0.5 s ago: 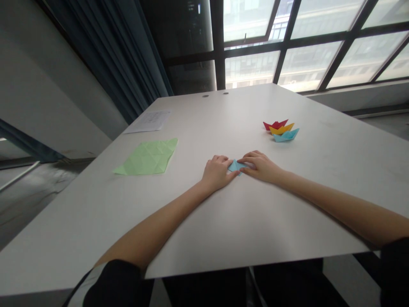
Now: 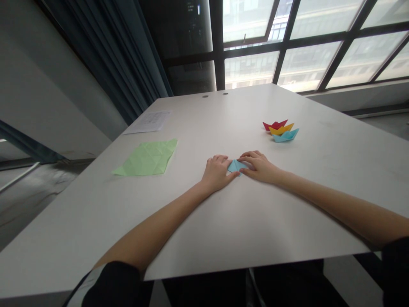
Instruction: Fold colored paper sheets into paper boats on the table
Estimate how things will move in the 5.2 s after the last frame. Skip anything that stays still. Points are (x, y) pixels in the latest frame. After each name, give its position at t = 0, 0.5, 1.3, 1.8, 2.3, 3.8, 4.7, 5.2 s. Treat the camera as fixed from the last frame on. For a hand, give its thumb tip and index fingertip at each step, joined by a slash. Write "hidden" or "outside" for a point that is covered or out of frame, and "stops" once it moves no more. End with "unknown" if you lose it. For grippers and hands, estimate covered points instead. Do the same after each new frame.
light blue folded paper boat: (236, 166) (239, 167) (238, 169) (238, 167) (241, 156) (243, 169) (241, 162) (240, 157)
left hand: (239, 173)/(234, 162) (237, 162)/(237, 160) (239, 161)/(238, 161) (236, 158)/(236, 155) (237, 158)/(235, 153) (245, 166)/(241, 168) (240, 162)/(236, 165) (239, 161)/(235, 164)
right hand: (241, 170)/(237, 161) (242, 162)/(242, 159) (244, 162)/(244, 164) (245, 161)/(246, 163) (246, 154)/(247, 157) (242, 160)/(243, 161) (246, 154)/(245, 157) (243, 159)/(245, 158)

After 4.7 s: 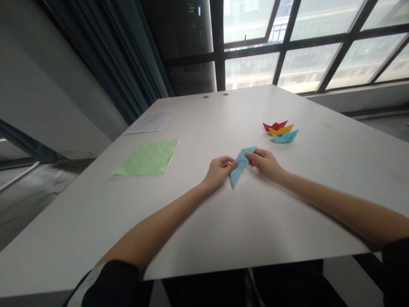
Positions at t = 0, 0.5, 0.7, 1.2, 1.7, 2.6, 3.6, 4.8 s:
light blue folded paper boat: (242, 163) (240, 157) (239, 159) (241, 169) (243, 167) (242, 168) (291, 149) (296, 145)
left hand: (241, 163)/(237, 166) (239, 161)/(236, 164) (233, 157)/(228, 150) (235, 167)/(238, 166) (237, 169)/(238, 167) (243, 173)/(240, 165) unknown
right hand: (246, 155)/(246, 158) (243, 160)/(245, 159) (246, 162)/(246, 160) (244, 167)/(242, 165) (244, 170)/(240, 165) (246, 169)/(242, 166) (297, 146)/(294, 146) (246, 161)/(239, 155)

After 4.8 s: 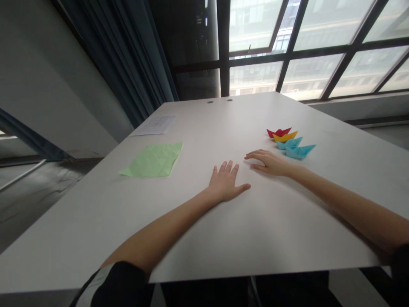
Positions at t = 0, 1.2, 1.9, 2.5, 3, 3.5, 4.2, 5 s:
light green paper sheet: (154, 159) (203, 157) (236, 166) (237, 164) (237, 162) (239, 164) (245, 170) (241, 169)
left hand: (251, 186)/(238, 165) (233, 170)/(222, 171) (219, 162)/(214, 157) (215, 161)/(214, 156) (215, 159)/(216, 157) (217, 159)/(219, 158) (216, 162)/(222, 164) (234, 178)/(227, 158)
right hand: (252, 166)/(245, 161) (252, 168)/(245, 162) (258, 164)/(255, 165) (260, 161)/(258, 155) (260, 162)/(259, 154) (261, 164)/(260, 152) (270, 156)/(261, 160) (256, 175)/(247, 160)

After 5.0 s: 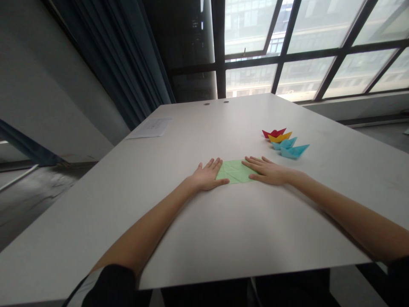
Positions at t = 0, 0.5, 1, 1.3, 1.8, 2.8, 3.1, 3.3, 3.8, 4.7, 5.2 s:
light green paper sheet: (236, 171) (237, 172) (238, 170) (242, 165) (239, 167) (235, 168) (235, 163) (236, 174) stops
left hand: (229, 180)/(223, 161) (226, 183)/(220, 161) (219, 174)/(219, 157) (216, 165)/(217, 168) (217, 178)/(213, 161) (213, 165)/(207, 148) (212, 164)/(214, 159) (208, 166)/(214, 166) (231, 174)/(231, 162) (227, 184)/(220, 164) (211, 152)/(216, 156)
right hand: (251, 177)/(242, 162) (252, 182)/(245, 176) (257, 154)/(255, 159) (259, 153)/(258, 155) (254, 157)/(256, 161) (255, 162)/(259, 162) (257, 161)/(258, 160) (260, 163)/(257, 164) (246, 175)/(238, 163) (249, 188)/(241, 178) (253, 165)/(251, 168)

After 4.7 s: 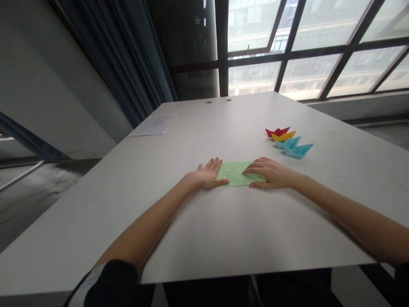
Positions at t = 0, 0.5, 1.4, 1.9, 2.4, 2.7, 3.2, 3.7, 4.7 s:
light green paper sheet: (238, 174) (239, 173) (244, 169) (237, 171) (238, 166) (238, 166) (237, 162) (236, 173) (241, 175)
left hand: (230, 182)/(222, 161) (214, 149)/(218, 154) (209, 164)/(211, 158) (210, 168)/(209, 158) (212, 165)/(209, 161) (210, 167)/(207, 166) (204, 162)/(206, 161) (201, 163)/(207, 163) (237, 178)/(235, 166)
right hand: (252, 186)/(244, 176) (256, 162)/(254, 166) (267, 151)/(267, 154) (261, 165)/(259, 159) (261, 160)/(266, 162) (262, 160)/(265, 162) (262, 161)/(263, 161) (266, 162)/(262, 163) (248, 186)/(239, 167)

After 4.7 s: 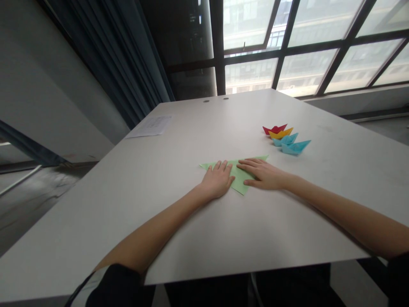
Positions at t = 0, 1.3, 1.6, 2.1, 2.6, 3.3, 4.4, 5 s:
light green paper sheet: (238, 174) (233, 173) (233, 173) (241, 165) (237, 167) (234, 171) (235, 162) (235, 173)
left hand: (234, 177)/(232, 165) (224, 180)/(209, 159) (220, 162)/(204, 149) (218, 165)/(203, 152) (221, 176)/(210, 160) (210, 172)/(209, 161) (200, 164)/(208, 162) (198, 163)/(209, 166)
right hand: (245, 184)/(236, 166) (253, 175)/(245, 170) (252, 167)/(249, 169) (260, 149)/(260, 143) (259, 154)/(257, 155) (254, 165)/(256, 155) (262, 158)/(261, 158) (269, 157)/(259, 160)

